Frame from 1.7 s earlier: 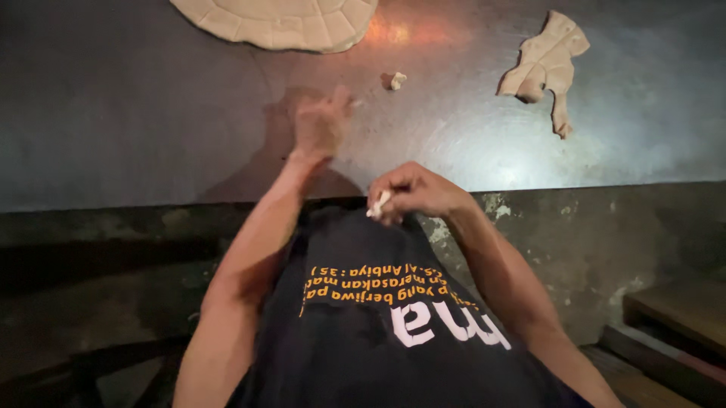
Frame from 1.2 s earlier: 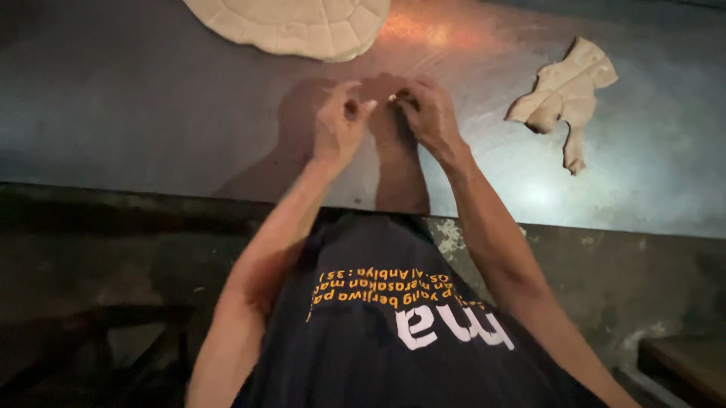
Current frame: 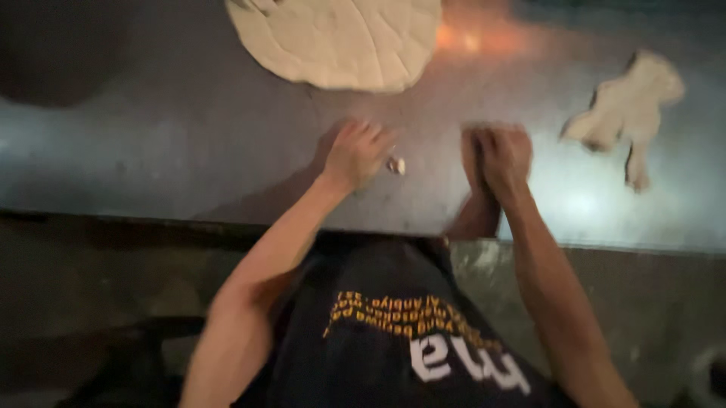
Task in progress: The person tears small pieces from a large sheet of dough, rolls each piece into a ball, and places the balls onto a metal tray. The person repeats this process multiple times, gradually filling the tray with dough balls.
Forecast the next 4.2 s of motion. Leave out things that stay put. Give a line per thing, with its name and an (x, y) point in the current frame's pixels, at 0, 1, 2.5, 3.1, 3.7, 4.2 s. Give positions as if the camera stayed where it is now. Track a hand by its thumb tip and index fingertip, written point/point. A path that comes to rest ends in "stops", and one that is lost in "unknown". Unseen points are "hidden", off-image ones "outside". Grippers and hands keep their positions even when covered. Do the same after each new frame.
left hand: (384, 160)/(394, 145) (357, 138)/(358, 127) unknown
right hand: (478, 141)/(478, 141) (461, 139)/(465, 134) (617, 129)/(621, 120) (628, 143)/(636, 136) (536, 155)/(547, 157) (492, 204)/(497, 192)

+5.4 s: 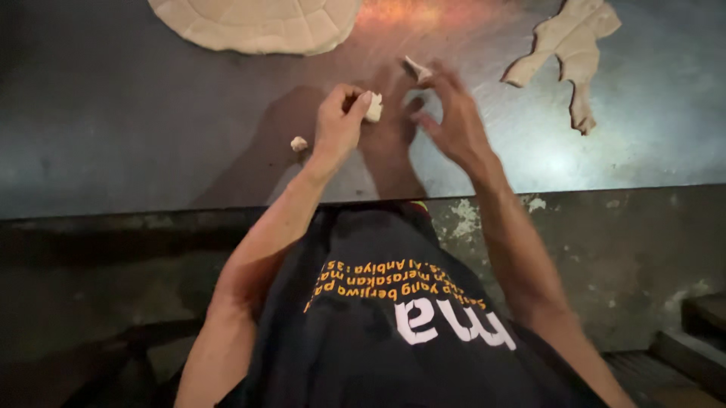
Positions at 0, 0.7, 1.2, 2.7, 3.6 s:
small dough piece: (372, 108) (394, 136) (452, 199) hidden hidden
left hand: (367, 93)/(368, 96) (392, 102)/(389, 101) (362, 138)/(354, 130) (337, 152)/(341, 141) (294, 197)/(300, 186)
right hand: (409, 115)/(414, 84) (389, 144)/(384, 132) (458, 197)/(451, 197) (470, 129)/(471, 126) (449, 181)/(451, 171)

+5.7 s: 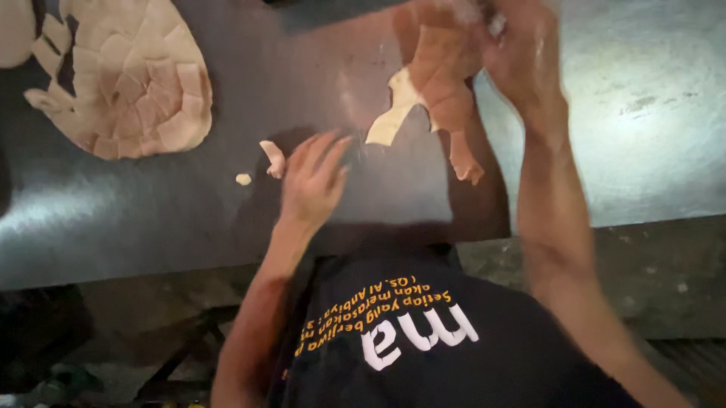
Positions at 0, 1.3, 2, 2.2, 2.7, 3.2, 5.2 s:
small dough piece: hidden (278, 176) (303, 236) hidden hidden hidden hidden
left hand: (340, 171)/(342, 144) (270, 168)/(272, 162) (248, 188)/(233, 181) (241, 181)/(227, 166) (246, 183)/(242, 173) (280, 157)/(276, 145) (291, 186)/(260, 167)
right hand: (477, 16)/(482, 0) (283, 189)/(267, 173) (316, 255)/(311, 237) (358, 187)/(363, 186) (339, 172)/(342, 169) (344, 151)/(340, 145) unknown

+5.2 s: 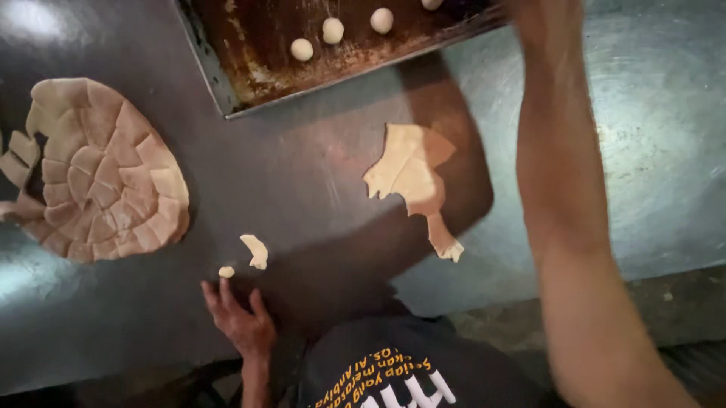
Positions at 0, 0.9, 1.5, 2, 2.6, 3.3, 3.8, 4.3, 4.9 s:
ragged dough sheet: (413, 172) (413, 172) (441, 148) (423, 155) (399, 213) stops
small dough piece: hidden hidden (386, 166) (250, 264) (197, 274) (228, 269) hidden hidden hidden
flat dough scrap: hidden hidden hidden hidden (345, 244) (372, 246) stops
left hand: (254, 287)/(220, 274) (279, 252)/(269, 238) (394, 170)/(400, 154) (247, 255)/(231, 236) (160, 253)/(174, 248) (223, 254)/(242, 250) (235, 259)/(245, 252) (219, 286)/(200, 276) (232, 270)/(223, 265)

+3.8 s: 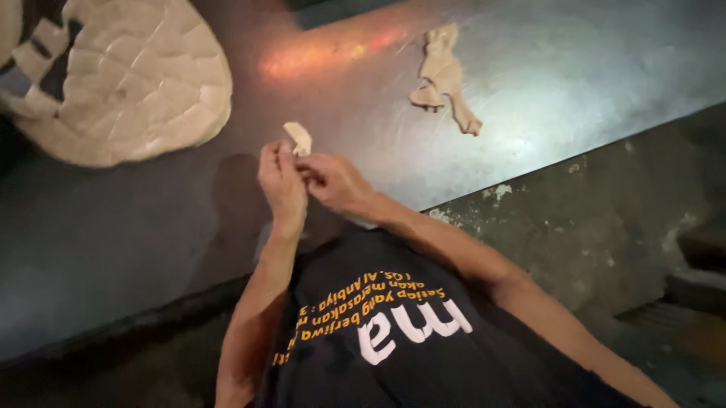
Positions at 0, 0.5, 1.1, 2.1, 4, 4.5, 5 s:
left hand: (285, 149)/(290, 149) (257, 192)/(242, 174) (271, 176)/(263, 168) (274, 185)/(268, 180) (347, 165)/(330, 137) (346, 192)/(335, 167) (355, 172)/(343, 152)
right hand: (310, 181)/(295, 163) (388, 178)/(395, 171) (357, 151)/(352, 148) (345, 165)/(338, 162) unknown

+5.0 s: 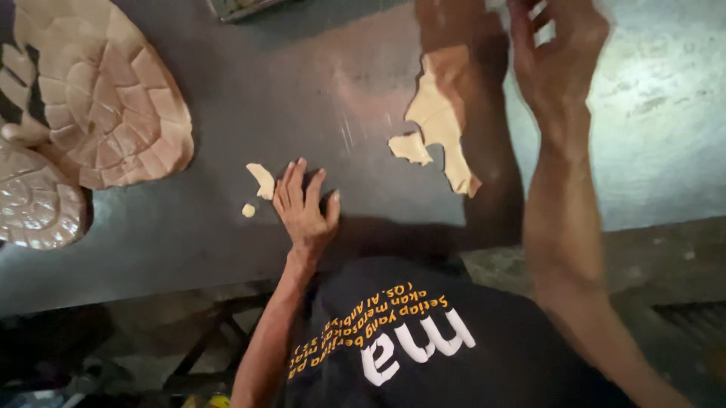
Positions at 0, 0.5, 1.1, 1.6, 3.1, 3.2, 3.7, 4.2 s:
small dough piece: hidden (454, 53) (252, 132) hidden hidden hidden hidden hidden
left hand: (333, 192)/(320, 172) (455, 56)/(453, 37) (250, 133)/(235, 117) (225, 165)/(249, 167) (287, 181)/(286, 170) (271, 214)/(267, 196) (248, 221)/(242, 211) (234, 208)/(230, 200)
right hand: (523, 7)/outside (427, 115)/(429, 95) (331, 145)/(327, 115) (257, 223)/(237, 219) (348, 241)/(354, 232) (379, 222)/(388, 219) (360, 207)/(371, 204) (374, 176)/(381, 174)

